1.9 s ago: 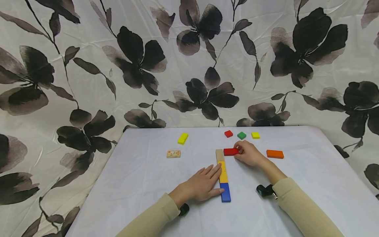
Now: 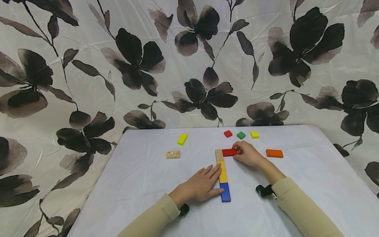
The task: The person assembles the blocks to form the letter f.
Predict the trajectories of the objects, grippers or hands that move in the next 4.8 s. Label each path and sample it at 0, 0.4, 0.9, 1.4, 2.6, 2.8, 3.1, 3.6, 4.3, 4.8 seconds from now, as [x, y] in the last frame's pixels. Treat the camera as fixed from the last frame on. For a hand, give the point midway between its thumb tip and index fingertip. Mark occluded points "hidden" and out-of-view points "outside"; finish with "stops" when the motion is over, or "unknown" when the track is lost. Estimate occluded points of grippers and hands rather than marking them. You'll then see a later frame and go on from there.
right hand: [226, 152] [226, 152] [227, 152] [226, 151] [231, 163] [228, 167] [222, 174] [217, 179] [216, 173] [216, 173]

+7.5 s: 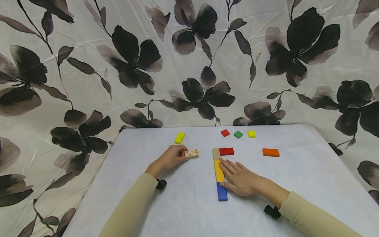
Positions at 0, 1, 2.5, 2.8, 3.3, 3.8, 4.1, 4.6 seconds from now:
patterned wooden block: [191, 153] [203, 153] stops
left hand: [183, 155] [195, 154] [197, 153] [198, 153] [197, 153] [197, 152] [197, 153] [193, 153]

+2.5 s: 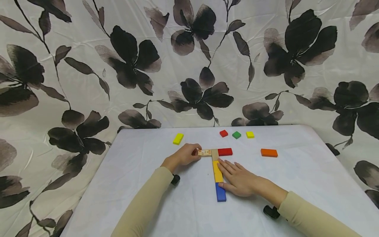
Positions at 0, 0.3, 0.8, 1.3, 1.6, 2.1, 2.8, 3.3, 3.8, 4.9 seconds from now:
left hand: [196, 154] [196, 154] [196, 154] [196, 153] [195, 153] [192, 153] [174, 143] [172, 138] [173, 138] [176, 140]

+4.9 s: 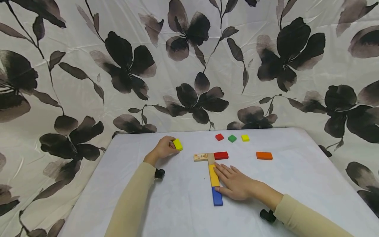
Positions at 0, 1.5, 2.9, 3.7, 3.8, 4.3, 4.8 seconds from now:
bright yellow rectangular block: [177, 144] [205, 143] [208, 146] stops
left hand: [172, 145] [199, 144] [201, 145] stops

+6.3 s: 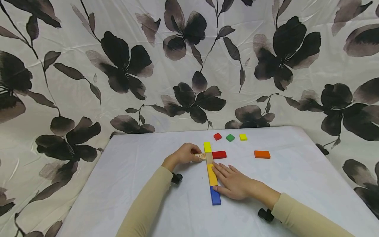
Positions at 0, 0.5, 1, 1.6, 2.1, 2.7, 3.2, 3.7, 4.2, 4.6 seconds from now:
left hand: [197, 157] [196, 156] [196, 156] [197, 156] [194, 156] [186, 157] [182, 160] [186, 165] [199, 174] [207, 177]

